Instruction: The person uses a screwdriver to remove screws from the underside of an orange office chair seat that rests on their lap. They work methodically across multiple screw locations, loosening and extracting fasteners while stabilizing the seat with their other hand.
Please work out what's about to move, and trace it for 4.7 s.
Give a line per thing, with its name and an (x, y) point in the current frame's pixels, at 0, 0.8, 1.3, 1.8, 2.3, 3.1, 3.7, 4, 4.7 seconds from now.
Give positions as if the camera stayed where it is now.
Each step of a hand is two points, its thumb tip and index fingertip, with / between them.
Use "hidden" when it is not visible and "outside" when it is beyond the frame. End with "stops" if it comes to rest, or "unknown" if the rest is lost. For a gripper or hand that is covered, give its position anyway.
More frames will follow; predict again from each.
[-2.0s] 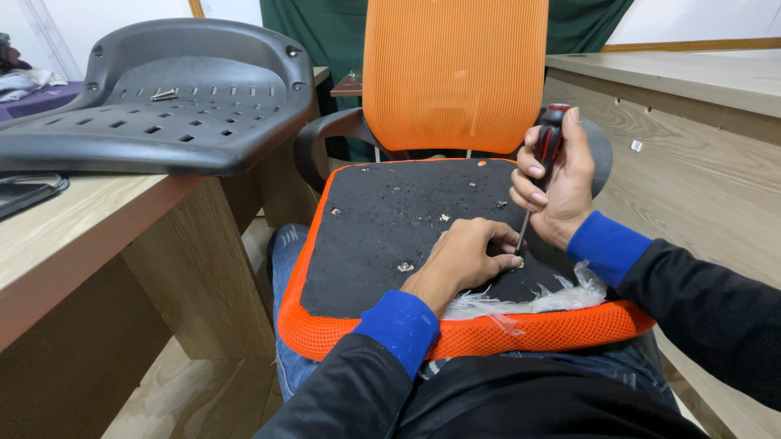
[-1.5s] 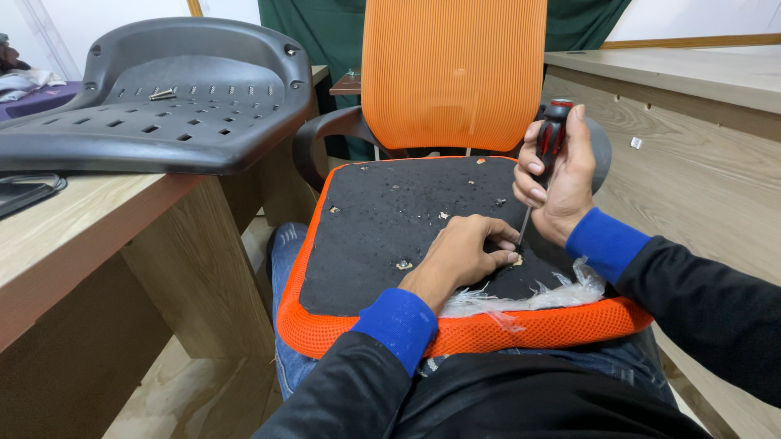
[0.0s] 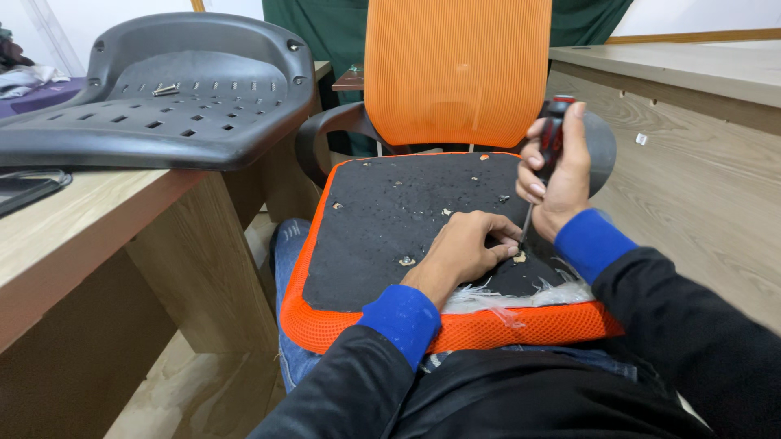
red and black screwdriver: (547, 156) (535, 165) (530, 162) (542, 162) stops
right hand: (587, 106)/(535, 134) (556, 130)/(529, 130) (525, 170)/(517, 135) (535, 134)/(534, 141) (571, 128)/(532, 134) (540, 133)/(534, 132) (574, 132)/(528, 130) (540, 136)/(535, 134) (564, 132)/(526, 133)

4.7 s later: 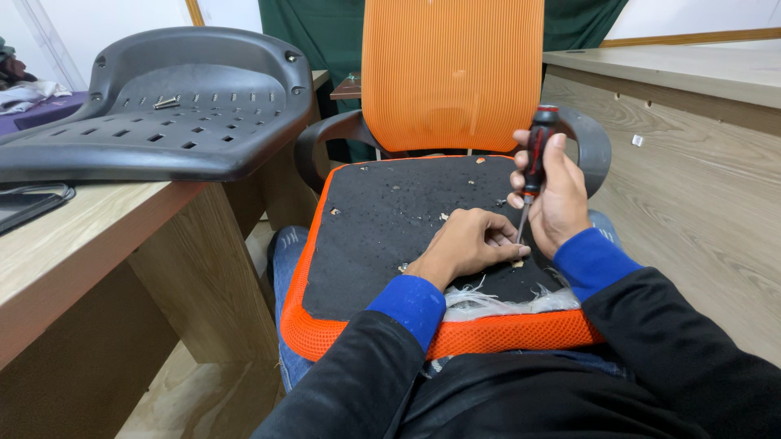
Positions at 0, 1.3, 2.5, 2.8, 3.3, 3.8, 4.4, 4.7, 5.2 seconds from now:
right hand: (560, 136)/(523, 138) (562, 138)/(524, 142) (557, 130)/(536, 143) (538, 141)/(533, 146) (546, 134)/(532, 143) (551, 131)/(533, 142) (578, 132)/(529, 133) (550, 134)/(538, 139) (566, 130)/(541, 147)

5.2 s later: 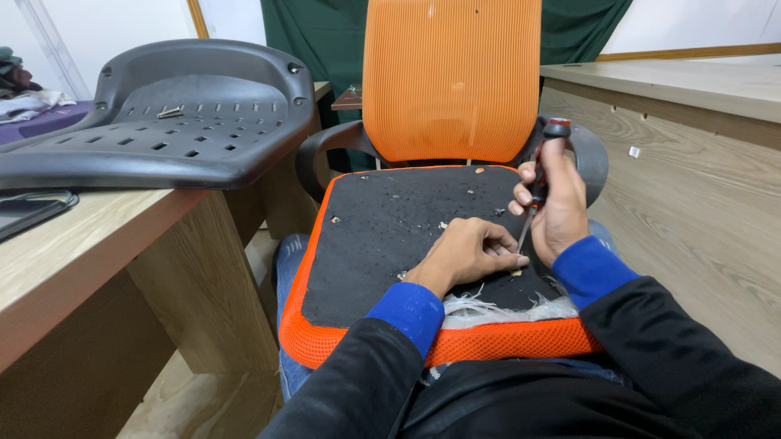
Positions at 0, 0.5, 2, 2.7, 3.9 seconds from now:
right hand: (560, 141)/(537, 158) (573, 144)/(528, 144) (573, 145)/(523, 149) (541, 151)/(530, 155) (582, 149)/(529, 154)

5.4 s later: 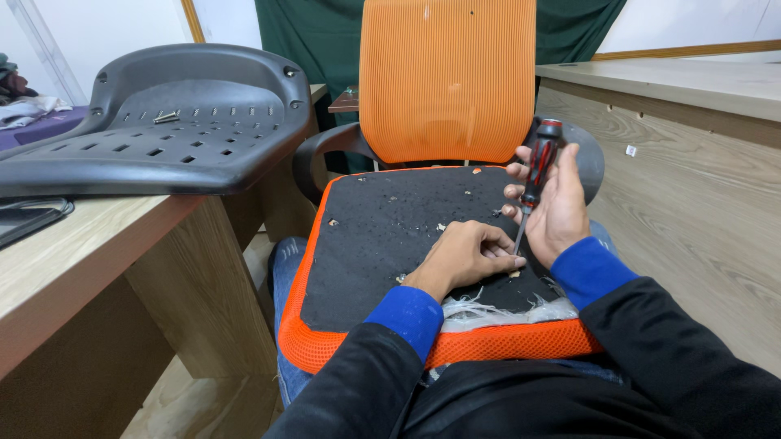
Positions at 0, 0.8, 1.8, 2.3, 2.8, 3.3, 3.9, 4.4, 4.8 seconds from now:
right hand: (572, 150)/(524, 158) (548, 150)/(531, 160) (581, 152)/(534, 161) (572, 150)/(524, 159) (573, 148)/(520, 156) (556, 151)/(513, 158) (538, 150)/(515, 167) (527, 153)/(515, 161) (538, 150)/(520, 162)

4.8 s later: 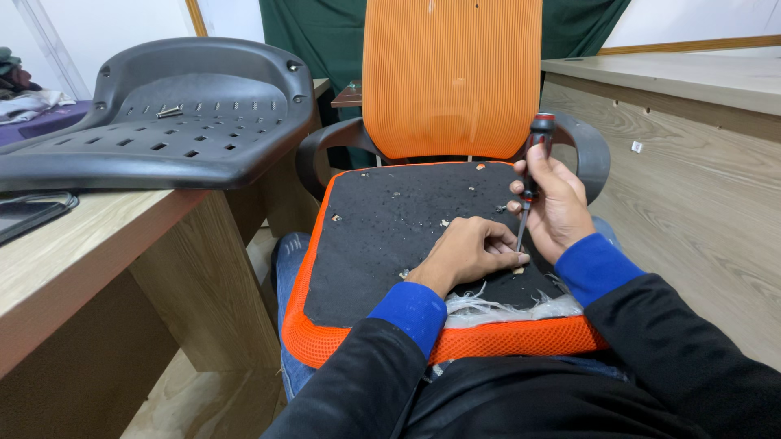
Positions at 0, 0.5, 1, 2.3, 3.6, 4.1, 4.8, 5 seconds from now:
left hand: (524, 262)/(511, 250) (525, 262)/(512, 250) (523, 262)/(511, 250) (524, 262)/(511, 250) (530, 280)/(501, 232) (526, 279)/(503, 231) (521, 269)/(503, 232) (519, 268)/(503, 234)
right hand: (542, 144)/(524, 156) (541, 146)/(524, 153) (553, 146)/(527, 157) (546, 147)/(523, 157) (547, 144)/(531, 155) (547, 143)/(529, 153) (568, 147)/(522, 154) (541, 148)/(530, 156)

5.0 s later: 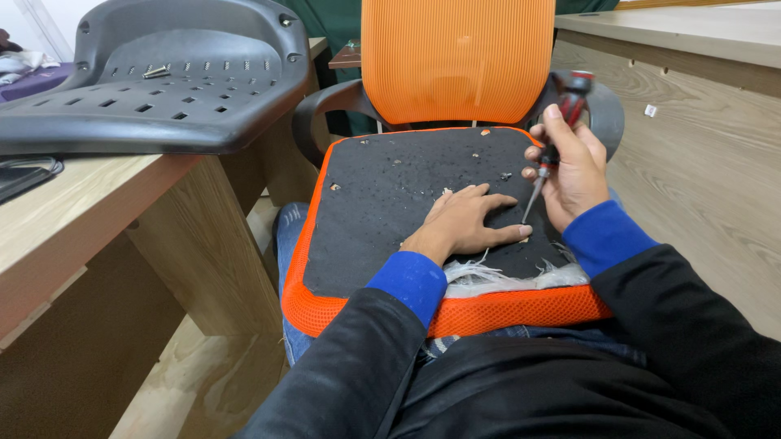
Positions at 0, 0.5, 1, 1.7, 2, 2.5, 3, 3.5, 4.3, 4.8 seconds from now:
left hand: (528, 237)/(512, 201) (529, 237)/(512, 201) (523, 235)/(515, 219) (523, 236)/(510, 225) stops
right hand: (559, 106)/(545, 116) (564, 106)/(540, 117) (556, 111)/(541, 121) (574, 109)/(530, 116) (570, 108)/(539, 124) (574, 107)/(539, 119) (545, 135)/(542, 131) (547, 113)/(538, 122) (582, 108)/(529, 118) (572, 111)/(527, 122)

